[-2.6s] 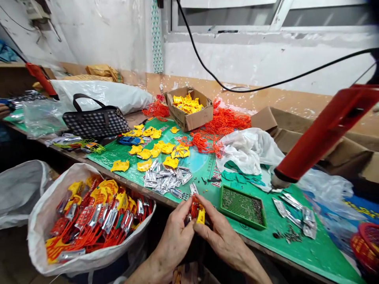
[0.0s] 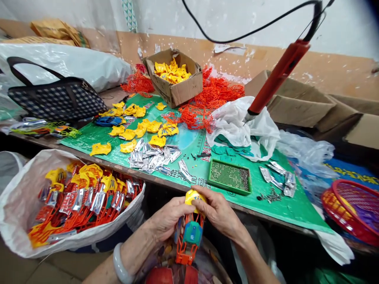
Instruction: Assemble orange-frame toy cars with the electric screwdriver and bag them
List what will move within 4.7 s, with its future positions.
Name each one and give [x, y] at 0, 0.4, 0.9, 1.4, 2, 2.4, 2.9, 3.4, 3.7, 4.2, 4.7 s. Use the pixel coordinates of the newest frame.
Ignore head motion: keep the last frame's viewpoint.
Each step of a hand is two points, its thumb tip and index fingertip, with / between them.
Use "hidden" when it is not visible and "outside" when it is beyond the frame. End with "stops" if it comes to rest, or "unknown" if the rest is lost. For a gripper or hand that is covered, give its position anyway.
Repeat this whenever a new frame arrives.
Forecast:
orange-frame toy car with yellow hood: [191, 226] [202, 218] [203, 215] [204, 217] [205, 216] [204, 216] [204, 216] [204, 220] stops
red electric screwdriver: [277, 79] [277, 79] [290, 80] [265, 119] [263, 128] [264, 129] [265, 129] [283, 133] [276, 138] [263, 140] [250, 142]
left hand: [197, 210]/[200, 209] [209, 202]/[214, 205] [210, 198]/[213, 202] [210, 200]/[213, 204] stops
right hand: [193, 199]/[188, 188] [266, 162]/[280, 146] [255, 109]/[265, 101] [235, 132]/[243, 121] [236, 137]/[241, 132] [237, 139]/[240, 134] [236, 138]/[240, 138] [240, 155]/[246, 143] [226, 165]/[230, 161] [217, 167]/[222, 168] [211, 167]/[217, 164]

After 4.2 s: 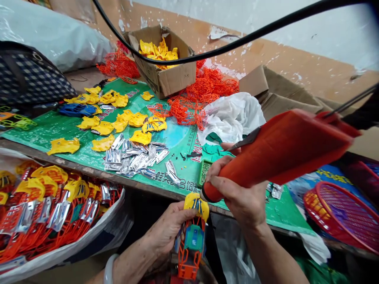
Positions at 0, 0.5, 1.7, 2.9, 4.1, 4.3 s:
red electric screwdriver: [278, 154] [261, 156] [270, 136] [311, 167] [311, 189] [312, 188]
right hand: [211, 178]/[217, 179] [204, 179]/[211, 176] [234, 144]/[236, 146] [243, 182]/[260, 156] [231, 198]/[243, 178] [234, 198]/[250, 171]

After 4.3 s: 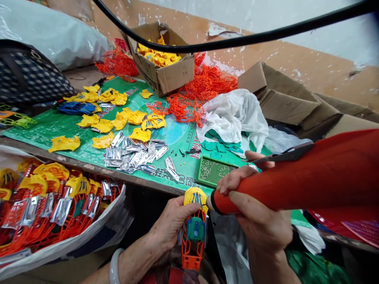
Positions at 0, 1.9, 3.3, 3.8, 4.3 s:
orange-frame toy car with yellow hood: [194, 227] [193, 223] [197, 220] stops
red electric screwdriver: [302, 176] [314, 172] [285, 142] [286, 141] [283, 170]
right hand: [229, 189]/[245, 163] [237, 182]/[256, 153] [241, 149]/[245, 152] [243, 148]/[249, 149] [231, 181]/[248, 161]

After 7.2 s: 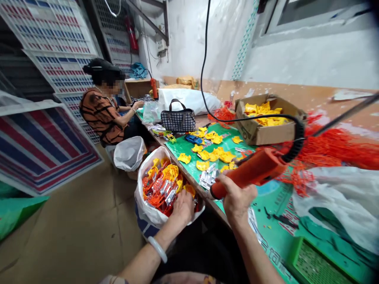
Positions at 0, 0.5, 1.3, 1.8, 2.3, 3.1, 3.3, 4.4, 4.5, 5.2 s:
red electric screwdriver: [249, 172] outside outside outside hidden hidden hidden hidden hidden hidden
yellow plastic car hood: [229, 169] [229, 169] [237, 180] [266, 200] stops
orange plastic car frame: hidden hidden hidden hidden [294, 159] [265, 200] [264, 203] [270, 215] [268, 215] [285, 237]
orange plastic car frame: hidden hidden hidden hidden [300, 180] [295, 205] stops
left hand: [195, 202]/[192, 196] [198, 198]/[196, 192] [246, 184]/[246, 178] [301, 180]/[312, 181] [294, 170]/[292, 172] [262, 193]/[267, 195] [263, 198]/[265, 197] [267, 208]/[269, 208] [264, 206]/[266, 205] [298, 234]/[318, 264]
right hand: [220, 173]/[225, 174] outside outside outside outside [301, 218]/[305, 214] [295, 211]/[298, 205] [304, 218]/[308, 212] [315, 217]/[315, 213] [301, 245]/[291, 235]

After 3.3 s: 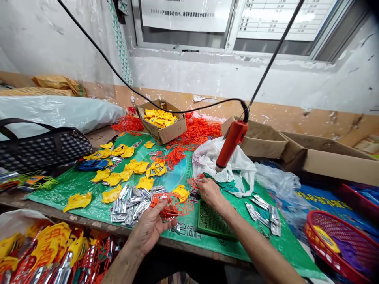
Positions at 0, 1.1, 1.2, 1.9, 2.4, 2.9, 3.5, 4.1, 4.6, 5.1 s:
orange plastic car frame: [170, 205] [173, 215] [171, 217] [182, 228] [181, 233] [179, 234] [188, 239] [188, 240] [187, 234] [188, 230]
teal plastic car roof: hidden hidden hidden hidden hidden hidden [200, 223] [196, 237] [197, 230] [193, 231]
left hand: [168, 201]/[169, 199] [168, 211]/[172, 208] [166, 212]/[169, 207] [176, 229]/[193, 237] [183, 227]/[186, 216] [186, 232]/[186, 228] [183, 230]/[188, 222] [192, 230]/[194, 225] [186, 222]/[189, 217] [186, 222]/[188, 216]
right hand: [195, 188]/[196, 183] [201, 190]/[201, 184] [203, 187]/[203, 183] [194, 220]/[190, 217] [187, 222]/[182, 208] [182, 233]/[179, 212] [197, 236]/[195, 215] [187, 243]/[192, 227] [196, 239]/[191, 222] [195, 239]/[197, 212]

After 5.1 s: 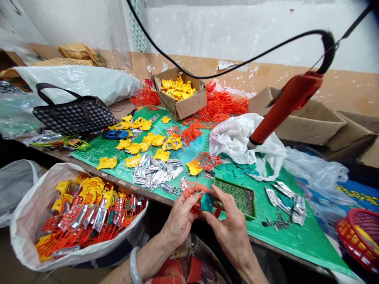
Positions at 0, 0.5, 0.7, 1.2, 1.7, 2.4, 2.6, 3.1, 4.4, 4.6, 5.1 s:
red electric screwdriver: [284, 108] [284, 108] [284, 108] [284, 108] [284, 108] [284, 108] [284, 108] [284, 108] [284, 108] [296, 131] [280, 157]
orange plastic car frame: [201, 200] [201, 203] [201, 202] [199, 202] [199, 202] [200, 203] [200, 203] [196, 200] [205, 215] [207, 218] [207, 220]
teal plastic car roof: [207, 203] [206, 204] [206, 203] [204, 203] [203, 202] [205, 204] [205, 205] [202, 203] [205, 211] [209, 216] [209, 219]
left hand: [199, 194]/[202, 188] [199, 194]/[204, 191] [199, 195]/[203, 192] [200, 198]/[201, 190] [200, 195]/[201, 192] [200, 196]/[203, 193] [199, 197]/[202, 193] [205, 203]/[204, 193] [210, 213]/[210, 201] [213, 218]/[213, 208] [213, 220]/[212, 214]
right hand: [208, 210]/[212, 186] [207, 208]/[210, 185] [205, 208]/[211, 184] [203, 208]/[206, 187] [201, 209]/[204, 196] [203, 211]/[207, 197] [202, 211]/[206, 198] [204, 209]/[203, 198] [314, 140]/[355, 121] [274, 130]/[277, 115] [243, 164]/[249, 158]

